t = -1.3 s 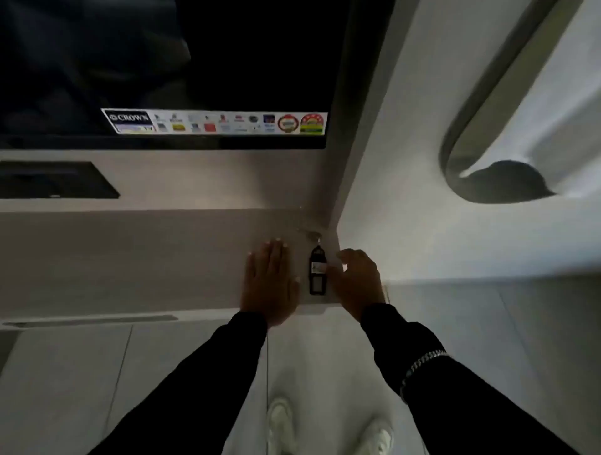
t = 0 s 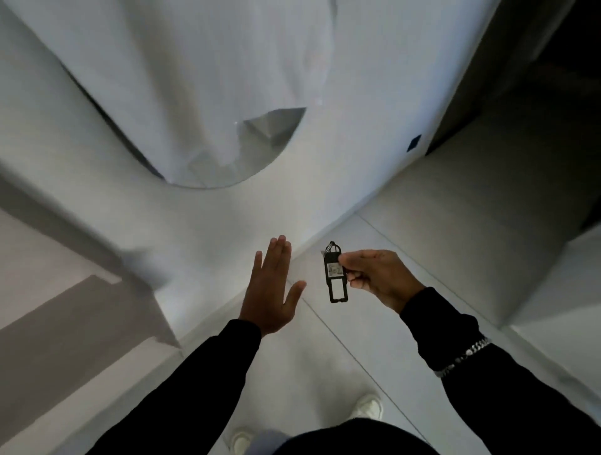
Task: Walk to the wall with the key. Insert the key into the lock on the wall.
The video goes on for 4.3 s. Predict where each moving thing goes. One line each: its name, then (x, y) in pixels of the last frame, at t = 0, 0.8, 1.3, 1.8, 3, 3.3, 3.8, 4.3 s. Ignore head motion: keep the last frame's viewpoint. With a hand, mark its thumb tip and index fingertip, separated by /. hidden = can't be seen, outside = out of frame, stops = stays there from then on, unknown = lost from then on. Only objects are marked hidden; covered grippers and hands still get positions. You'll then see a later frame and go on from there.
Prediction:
silver key with black fob: (335, 272) (549, 137) outside outside outside outside outside outside
left hand: (302, 278)/(288, 244) (515, 130)/(514, 116) (568, 66)/(563, 57) outside outside outside outside outside
right hand: (342, 259)/(338, 261) (556, 131)/(552, 132) outside outside outside outside outside outside

